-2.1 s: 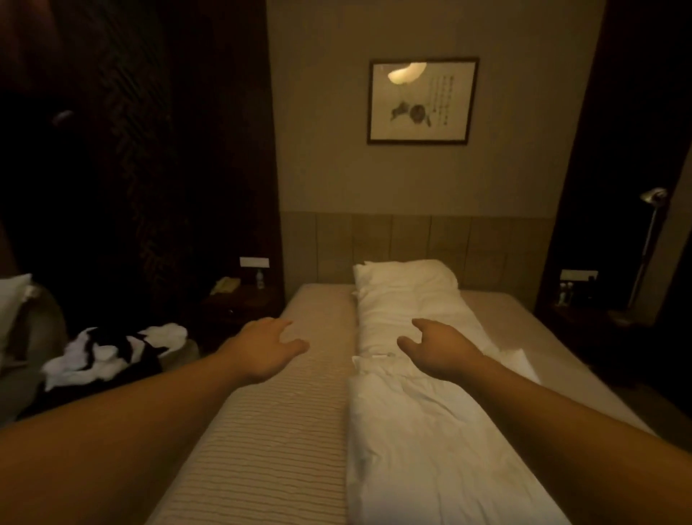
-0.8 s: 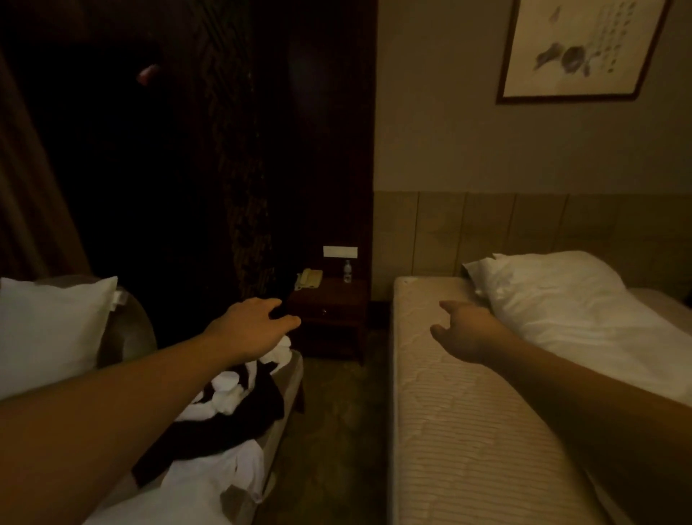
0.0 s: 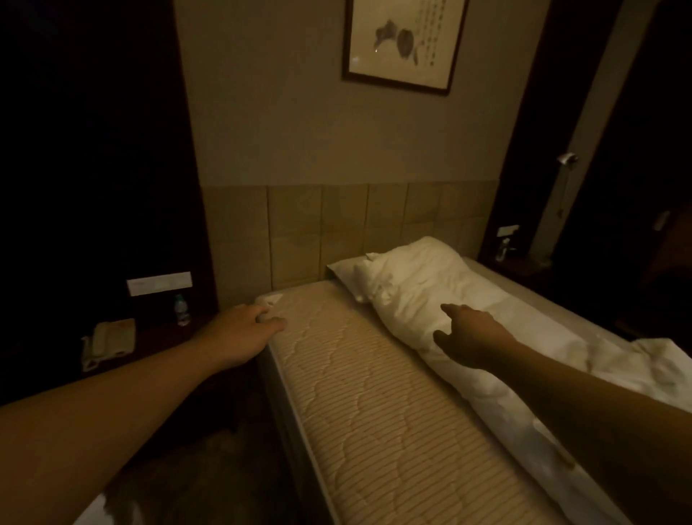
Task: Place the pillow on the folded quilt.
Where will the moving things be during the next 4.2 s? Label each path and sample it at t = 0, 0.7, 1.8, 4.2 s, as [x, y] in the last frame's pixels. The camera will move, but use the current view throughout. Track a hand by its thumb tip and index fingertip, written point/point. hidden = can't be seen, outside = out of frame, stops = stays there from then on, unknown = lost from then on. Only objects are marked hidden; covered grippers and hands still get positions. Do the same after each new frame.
white quilt: [519, 341] [519, 341] [426, 269] [422, 301]
left hand: [291, 315]/[276, 307] [349, 221]/[342, 224] [391, 261]/[380, 266] [373, 275]/[360, 277]
right hand: [431, 327]/[440, 298] [397, 244]/[410, 235] [406, 269]/[419, 265] [403, 302]/[411, 314]

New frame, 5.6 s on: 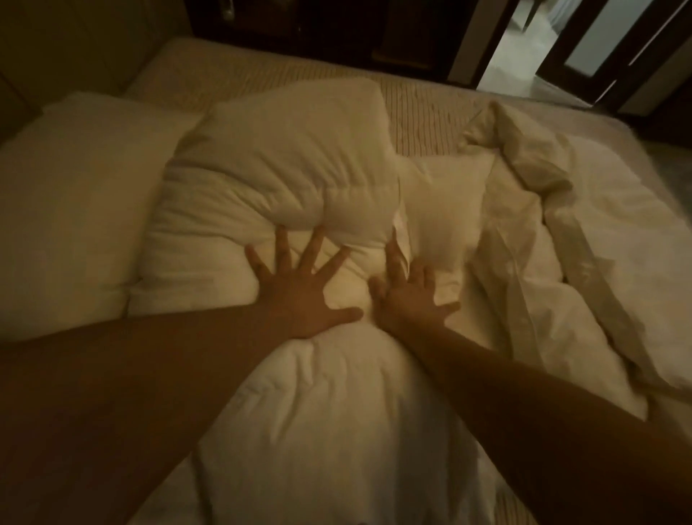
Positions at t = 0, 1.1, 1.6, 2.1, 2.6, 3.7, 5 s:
white quilt: [378, 281] [370, 334] [669, 324] outside outside [639, 292] outside
left hand: [365, 305]/[343, 240] [180, 310]/[150, 320] outside/[588, 93] unknown
right hand: [371, 275]/[391, 242] [393, 367]/[430, 345] [668, 344]/outside unknown

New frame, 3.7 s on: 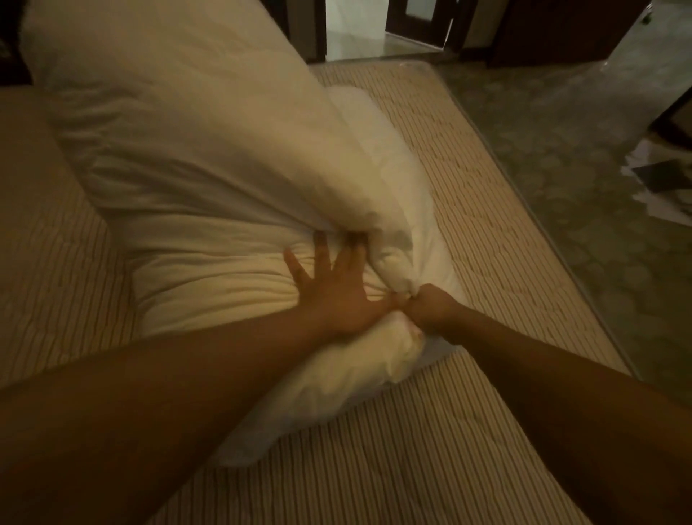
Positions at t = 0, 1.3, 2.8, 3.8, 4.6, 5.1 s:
white quilt: [265, 238] [219, 396] outside [381, 483] [325, 424] [313, 412]
left hand: [408, 295]/[363, 229] outside/[201, 455] outside outside [283, 454]/[219, 451] [277, 439]/[222, 432]
right hand: [390, 291]/[401, 297] [171, 265]/[26, 233] outside/[478, 475] [327, 456]/[303, 357] [342, 355]/[340, 302] [330, 353]/[329, 306]

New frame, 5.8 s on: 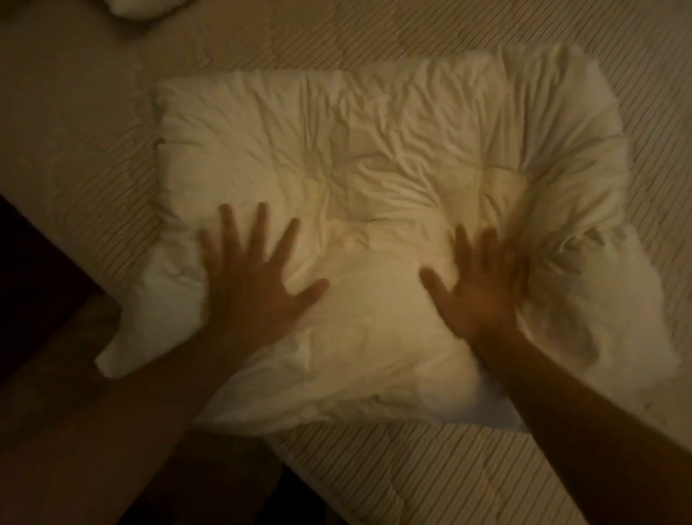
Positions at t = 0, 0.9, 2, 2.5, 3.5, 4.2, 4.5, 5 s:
white pillow: [146, 7] [146, 7] [146, 7] [146, 7] [175, 6] outside outside [375, 140]
left hand: [323, 277]/[286, 216] [47, 224]/[4, 120] outside outside outside outside outside outside
right hand: [426, 267]/[467, 226] [292, 235]/[342, 147] outside outside [120, 82]/[135, 96] outside outside outside/[261, 11]

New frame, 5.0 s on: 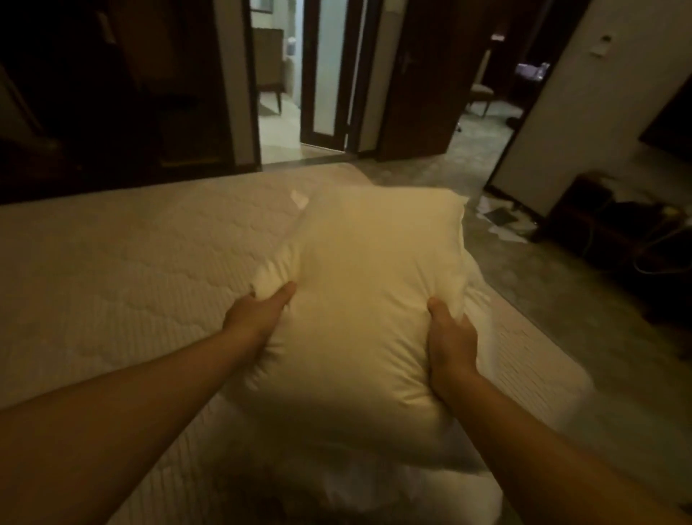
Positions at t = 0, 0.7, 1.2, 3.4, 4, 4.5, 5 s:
white quilt: [368, 482] [368, 482] [467, 319] outside outside stops
white pillow: [362, 319] [372, 346] [374, 344] outside outside outside outside
left hand: [293, 279]/[270, 296] [351, 296]/[325, 280] [334, 299]/[284, 304] outside outside outside outside
right hand: [437, 296]/[441, 303] [432, 306]/[448, 308] [427, 323]/[485, 352] outside outside unknown

